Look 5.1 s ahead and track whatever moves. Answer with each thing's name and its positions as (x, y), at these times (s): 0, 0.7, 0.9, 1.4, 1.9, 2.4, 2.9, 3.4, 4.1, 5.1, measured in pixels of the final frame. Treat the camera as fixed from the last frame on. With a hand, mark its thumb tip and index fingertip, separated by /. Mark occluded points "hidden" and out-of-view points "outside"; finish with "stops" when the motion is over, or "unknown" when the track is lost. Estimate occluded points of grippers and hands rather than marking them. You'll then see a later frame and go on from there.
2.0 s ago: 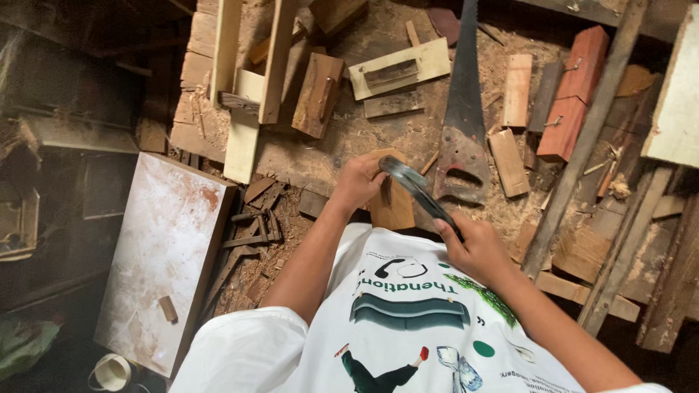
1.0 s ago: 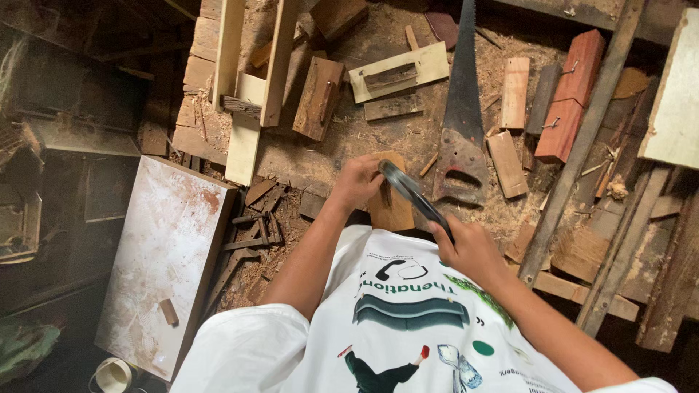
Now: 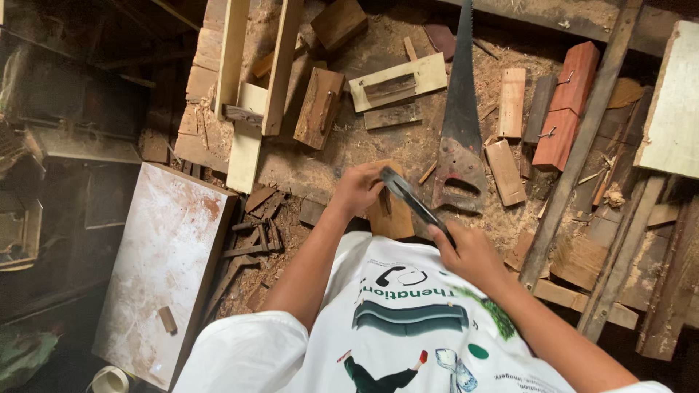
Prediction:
claw hammer with dark handle: (419, 207) (421, 205) (420, 203) (421, 210) (434, 193) (473, 194) (451, 201) (441, 212) (439, 208) (434, 213)
tan wooden float with pointed end: (389, 205) (390, 205) (389, 205) (391, 211) (391, 200) (395, 201) (401, 183) (401, 185) stops
left hand: (384, 184)/(390, 175) (385, 184)/(387, 174) (384, 182)/(389, 170) (386, 185)/(387, 173) (386, 184)/(384, 178) (419, 219)/(371, 170) (413, 185)/(396, 147) (405, 185)/(396, 172) (408, 181)/(398, 173) (409, 184)/(399, 177)
right hand: (432, 231)/(448, 244) (433, 229)/(441, 234) (432, 226)/(445, 238) (434, 231)/(444, 238) (446, 221)/(446, 225) (479, 226)/(475, 250) (455, 234)/(458, 252) (437, 245)/(437, 262) (429, 241)/(426, 264) (429, 243)/(430, 266)

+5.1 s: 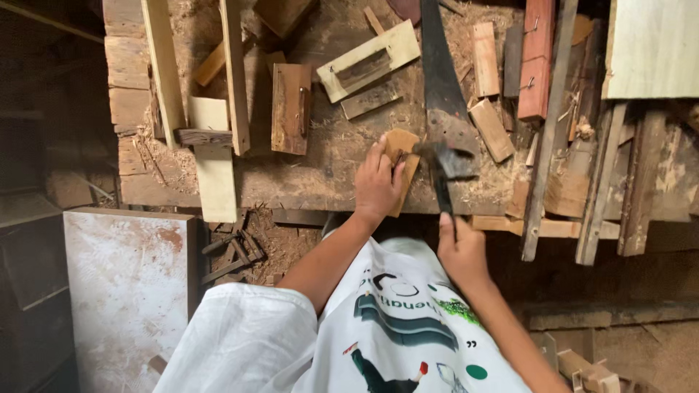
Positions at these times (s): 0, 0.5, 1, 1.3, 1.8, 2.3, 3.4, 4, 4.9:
claw hammer with dark handle: (441, 190) (455, 188) (476, 187) (441, 189) (465, 187) (493, 193) (463, 176) (462, 190) (441, 180)
right hand: (447, 221)/(450, 241) (456, 225)/(451, 244) (469, 229)/(461, 244) (442, 218)/(444, 233) (459, 231)/(454, 252) (473, 226)/(457, 245) (462, 217)/(452, 243) (454, 223)/(449, 240) (443, 215)/(443, 237)

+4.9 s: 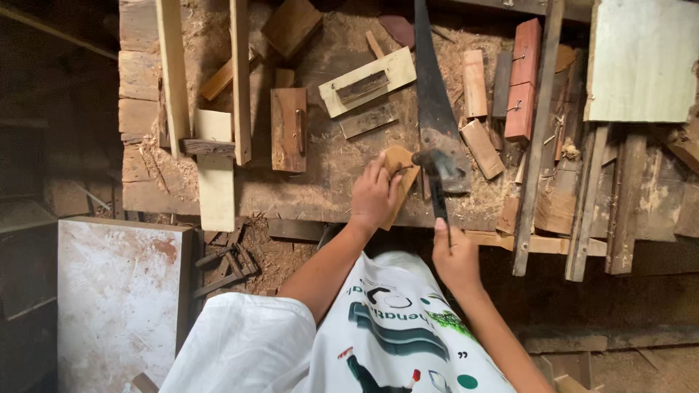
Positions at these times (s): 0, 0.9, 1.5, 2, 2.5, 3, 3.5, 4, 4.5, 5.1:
claw hammer with dark handle: (437, 193) (467, 201) (463, 212) (441, 203) (498, 198) (436, 202) (458, 190) (491, 196) (451, 194) (427, 201)
left hand: (398, 178)/(386, 173) (391, 194)/(381, 178) (393, 197)/(382, 191) (390, 194)/(382, 193) stops
right hand: (438, 226)/(439, 249) (459, 228)/(454, 252) (450, 237)/(445, 258) (437, 232)/(437, 252) (474, 228)/(458, 244) (439, 226)/(441, 239) (453, 225)/(447, 246) (470, 236)/(459, 254) (447, 230)/(440, 247) (427, 221)/(428, 228)

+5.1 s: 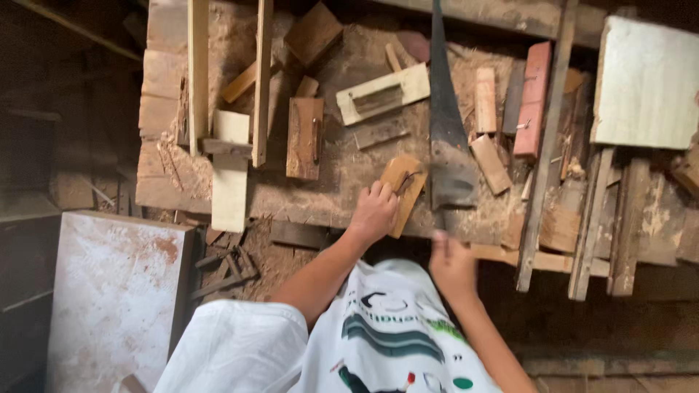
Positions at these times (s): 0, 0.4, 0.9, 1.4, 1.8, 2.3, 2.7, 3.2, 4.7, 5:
claw hammer with dark handle: (440, 210) (519, 219) (496, 187) (471, 185) (502, 116) (477, 121) (469, 137) stops
tan wooden float with pointed end: (401, 193) (401, 189) (402, 191) (401, 186) (401, 196) (412, 182) (391, 164) (385, 167) (355, 148) (359, 146)
hand saw: (447, 122) (447, 122) (447, 122) (447, 122) (447, 122) (447, 122) (447, 122) (447, 122) (485, 96) (467, 124)
left hand: (394, 206)/(391, 199) (396, 207)/(391, 201) (395, 205)/(392, 199) (412, 220)/(377, 185) (392, 244)/(390, 174) (364, 202)/(414, 148) (348, 181)/(376, 128) (373, 193)/(359, 148) (335, 176)/(327, 124) (325, 127)/(322, 108)
right hand: (436, 231)/(436, 238) (480, 245)/(468, 266) (484, 217)/(470, 238) (458, 214)/(462, 220) (485, 140)/(497, 133) (465, 155)/(477, 138) (501, 173)/(512, 160) (500, 174)/(510, 167) (477, 206)/(474, 202) (464, 210)/(460, 209)

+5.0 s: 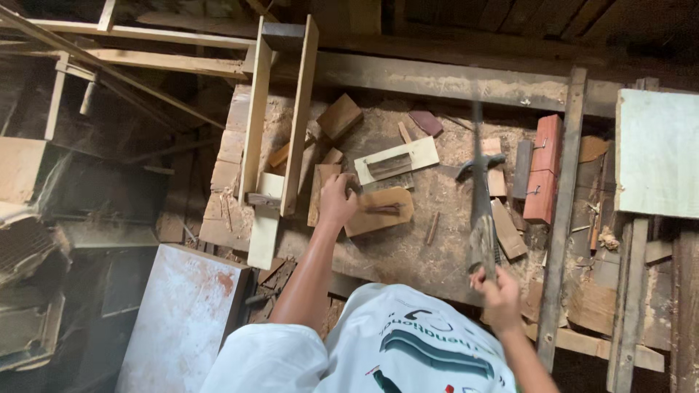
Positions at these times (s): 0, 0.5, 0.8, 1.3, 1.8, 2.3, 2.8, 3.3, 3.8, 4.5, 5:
hand saw: (481, 194) (463, 224) (462, 229) (460, 225) (487, 247) (462, 273) (434, 279) (438, 271) (435, 263) (429, 277) (442, 266)
cream rectangular float with dark handle: (396, 160) (400, 154) (403, 150) (399, 123) (414, 244) (412, 259) (403, 263) (403, 256) (405, 255) (407, 256) (409, 261)
left hand: (351, 189)/(350, 175) (386, 170)/(380, 148) (388, 158)/(381, 148) (381, 142)/(379, 141) (389, 253)/(401, 234) (428, 257)/(422, 248) (419, 251)/(415, 244) (421, 243)/(415, 238) (419, 249)/(415, 240) (424, 246)/(420, 242) (416, 257)/(409, 243)
right hand: (484, 281)/(480, 279) (457, 300)/(452, 303) (447, 304)/(443, 306) (449, 296)/(444, 299) (460, 325)/(445, 343) (439, 353)/(431, 368) (421, 353)/(414, 355) (414, 343)/(434, 323) (413, 344)/(431, 325) (403, 359)/(421, 343) (424, 345)/(441, 326)

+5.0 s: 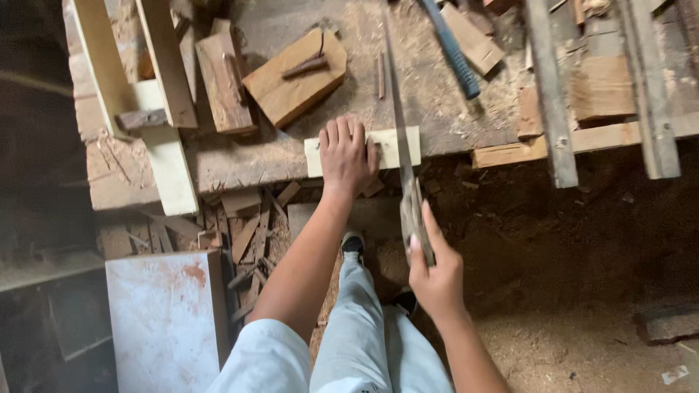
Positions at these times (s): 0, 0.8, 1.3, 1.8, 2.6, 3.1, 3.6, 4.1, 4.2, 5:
hand saw: (400, 126) (385, 127) (388, 145) (399, 205) (386, 120) (395, 176) (445, 201) (385, 116) (385, 118) (385, 134)
left hand: (370, 141)/(355, 127) (359, 131)/(351, 130) (358, 133)/(351, 129) (355, 133)/(349, 127) (361, 133)/(353, 124) (359, 133)/(352, 126) stops
right hand: (415, 238)/(425, 202) (398, 223)/(407, 194) (402, 238)/(409, 210) (412, 307)/(421, 281) (402, 199)/(409, 168) (409, 265)/(419, 240) (442, 319)/(442, 300) (403, 193)/(412, 156) (403, 194)/(412, 158) (401, 217)/(407, 183)

